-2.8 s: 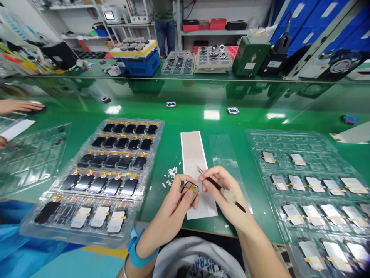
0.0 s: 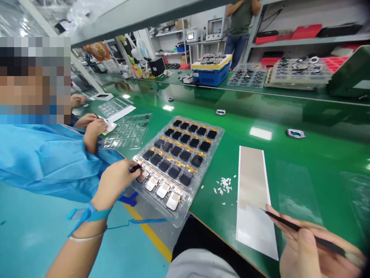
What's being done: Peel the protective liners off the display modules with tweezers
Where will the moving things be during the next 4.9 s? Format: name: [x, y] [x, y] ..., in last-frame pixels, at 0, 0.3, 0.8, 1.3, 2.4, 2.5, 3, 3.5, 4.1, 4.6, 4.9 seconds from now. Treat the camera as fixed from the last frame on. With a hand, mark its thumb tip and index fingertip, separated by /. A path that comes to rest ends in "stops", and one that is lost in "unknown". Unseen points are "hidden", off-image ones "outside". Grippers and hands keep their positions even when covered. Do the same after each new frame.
black tweezers with taped handle: hidden [333, 241] [265, 241] [253, 228] [277, 208] [277, 208] [276, 209] [275, 206] [291, 217] [288, 214] [292, 217]
display module with orange flex cable: [135, 168] [144, 158] [247, 204] [245, 200] [240, 199] [240, 199] [240, 198] [241, 200] [251, 230] stops
left hand: [139, 169]/[137, 170] [147, 160]/[147, 168] [242, 204]/[246, 206] [242, 200]/[249, 203] [237, 198]/[235, 201] [238, 199]/[236, 201] [236, 197]/[235, 200] [240, 198]/[235, 199] [245, 234]/[257, 236] [244, 232]/[251, 237] [244, 231]/[254, 235]

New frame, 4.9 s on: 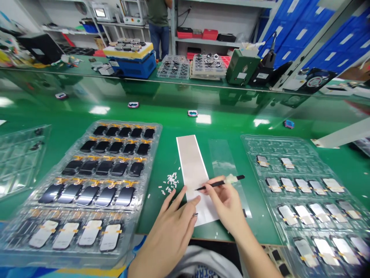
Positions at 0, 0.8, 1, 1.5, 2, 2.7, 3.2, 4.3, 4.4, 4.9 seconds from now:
black tweezers with taped handle: [220, 183] [242, 182] [241, 193] [235, 191] [235, 192] [239, 195] hidden [197, 225] [194, 219] [194, 207]
display module with orange flex cable: [194, 215] [191, 204] [191, 190] [191, 189] [191, 189] [156, 209] [10, 234] [21, 230] stops
display module with orange flex cable: [51, 193] [51, 193] [51, 193] [51, 193] [51, 193] [51, 193] [51, 193] [175, 195] stops
left hand: [193, 216]/[201, 214] [191, 204]/[197, 201] [187, 181]/[188, 184] [187, 182]/[188, 183] [187, 182]/[189, 184] [153, 202]/[156, 203] [16, 214]/[24, 214] [177, 194]/[181, 197] [179, 191]/[181, 194] [180, 190]/[183, 191]
right hand: [206, 184]/[206, 184] [229, 183]/[229, 182] [221, 191]/[223, 190] [216, 185]/[219, 187] [216, 186]/[219, 188] [222, 187]/[230, 189] unknown

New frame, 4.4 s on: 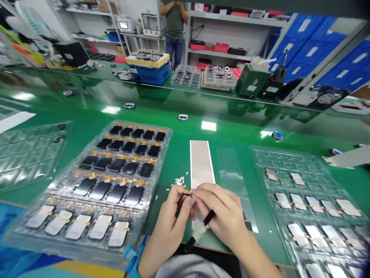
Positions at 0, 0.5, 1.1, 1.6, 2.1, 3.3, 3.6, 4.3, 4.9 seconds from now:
black tweezers with taped handle: [203, 225] [202, 214] [212, 191] [221, 192] [222, 200] [244, 185] [249, 183] [256, 205] [245, 200]
display module with orange flex cable: [185, 198] [184, 197] [177, 199] [188, 202] [189, 200] [213, 211] [212, 206] [205, 195] [202, 193]
left hand: [188, 196]/[190, 199] [188, 195]/[191, 196] [178, 192]/[178, 191] [191, 200]/[190, 200] [191, 198]/[190, 197] [213, 212]/[220, 206] [212, 206]/[218, 205] [204, 185]/[201, 188] [202, 181]/[201, 187]
right hand: [198, 196]/[192, 193] [199, 189]/[194, 192] [195, 186]/[189, 183] [194, 197]/[196, 203] [197, 195]/[195, 200] [227, 183]/[226, 186] [239, 181]/[239, 183] [235, 197]/[240, 199] [230, 197]/[232, 199]

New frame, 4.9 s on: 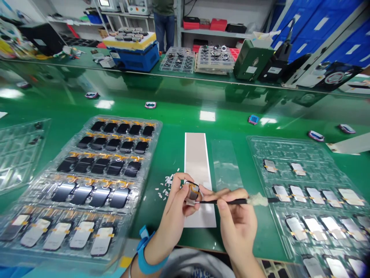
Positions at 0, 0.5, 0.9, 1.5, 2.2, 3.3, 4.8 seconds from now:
black tweezers with taped handle: [238, 202] [240, 197] [239, 196] [241, 198] [219, 198] [219, 189] [234, 185]
display module with orange flex cable: [63, 192] [63, 192] [63, 192] [63, 192] [63, 192] [63, 192] [54, 193]
left hand: [191, 180]/[192, 185] [191, 185]/[194, 185] [192, 184]/[195, 187] [195, 189]/[193, 191] [196, 189]/[191, 193] [198, 190]/[193, 190] [65, 186]/[63, 190]
right hand: [222, 198]/[224, 201] [224, 190]/[226, 193] [223, 189]/[224, 192] [224, 191]/[226, 193] [205, 201]/[203, 205] [201, 196]/[205, 205] [216, 192]/[219, 190]

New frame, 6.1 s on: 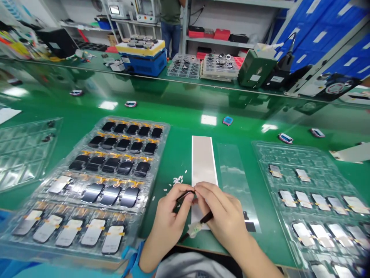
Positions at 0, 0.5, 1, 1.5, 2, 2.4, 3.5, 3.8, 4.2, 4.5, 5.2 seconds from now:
black tweezers with taped handle: [203, 222] [210, 176] [217, 181] [220, 184] [246, 184] [239, 183] [250, 196] [281, 213] [241, 224] [241, 217] [231, 224]
display module with orange flex cable: [186, 196] [183, 202] [185, 199] [190, 201] [205, 205] [208, 209] [200, 195] [204, 197] [208, 200] [208, 204] [212, 193]
left hand: [191, 193]/[195, 194] [188, 194]/[184, 197] [186, 193]/[186, 196] [190, 195]/[188, 196] [203, 205]/[208, 203] [208, 211]/[215, 206] [201, 190]/[194, 190] [198, 190]/[196, 192] [207, 196]/[205, 197] [206, 198]/[207, 198] [205, 194]/[209, 200]
right hand: [202, 195]/[192, 190] [190, 182]/[189, 185] [187, 194]/[192, 198] [193, 194]/[196, 200] [235, 179]/[228, 185] [224, 181]/[225, 183] [230, 190]/[234, 190] [246, 199]/[246, 198] [223, 208]/[218, 198] [216, 201]/[215, 209] [217, 197]/[212, 204]

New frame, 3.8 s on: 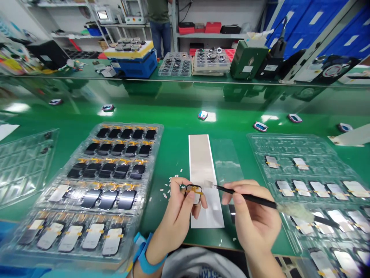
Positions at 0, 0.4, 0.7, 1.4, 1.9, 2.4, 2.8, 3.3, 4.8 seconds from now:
black tweezers with taped handle: [269, 204] [232, 217] [233, 210] [224, 218] [236, 208] [233, 212] [232, 211] [231, 212] [264, 188]
display module with orange flex cable: [194, 194] [198, 196] [198, 200] [200, 188] [202, 197] stops
left hand: [191, 188]/[190, 189] [200, 193]/[199, 194] [200, 195]/[201, 194] [198, 191]/[202, 197] [204, 196]/[204, 203] [203, 198]/[204, 195] [202, 194]/[204, 195] [198, 191]/[200, 196] [204, 190]/[196, 195]
right hand: [236, 192]/[235, 192] [216, 203]/[209, 194] [209, 196]/[208, 205] [211, 193]/[206, 200] [212, 195]/[214, 206] [207, 196]/[209, 204] [208, 196]/[209, 205] [206, 195]/[207, 204] [249, 183]/[252, 184]

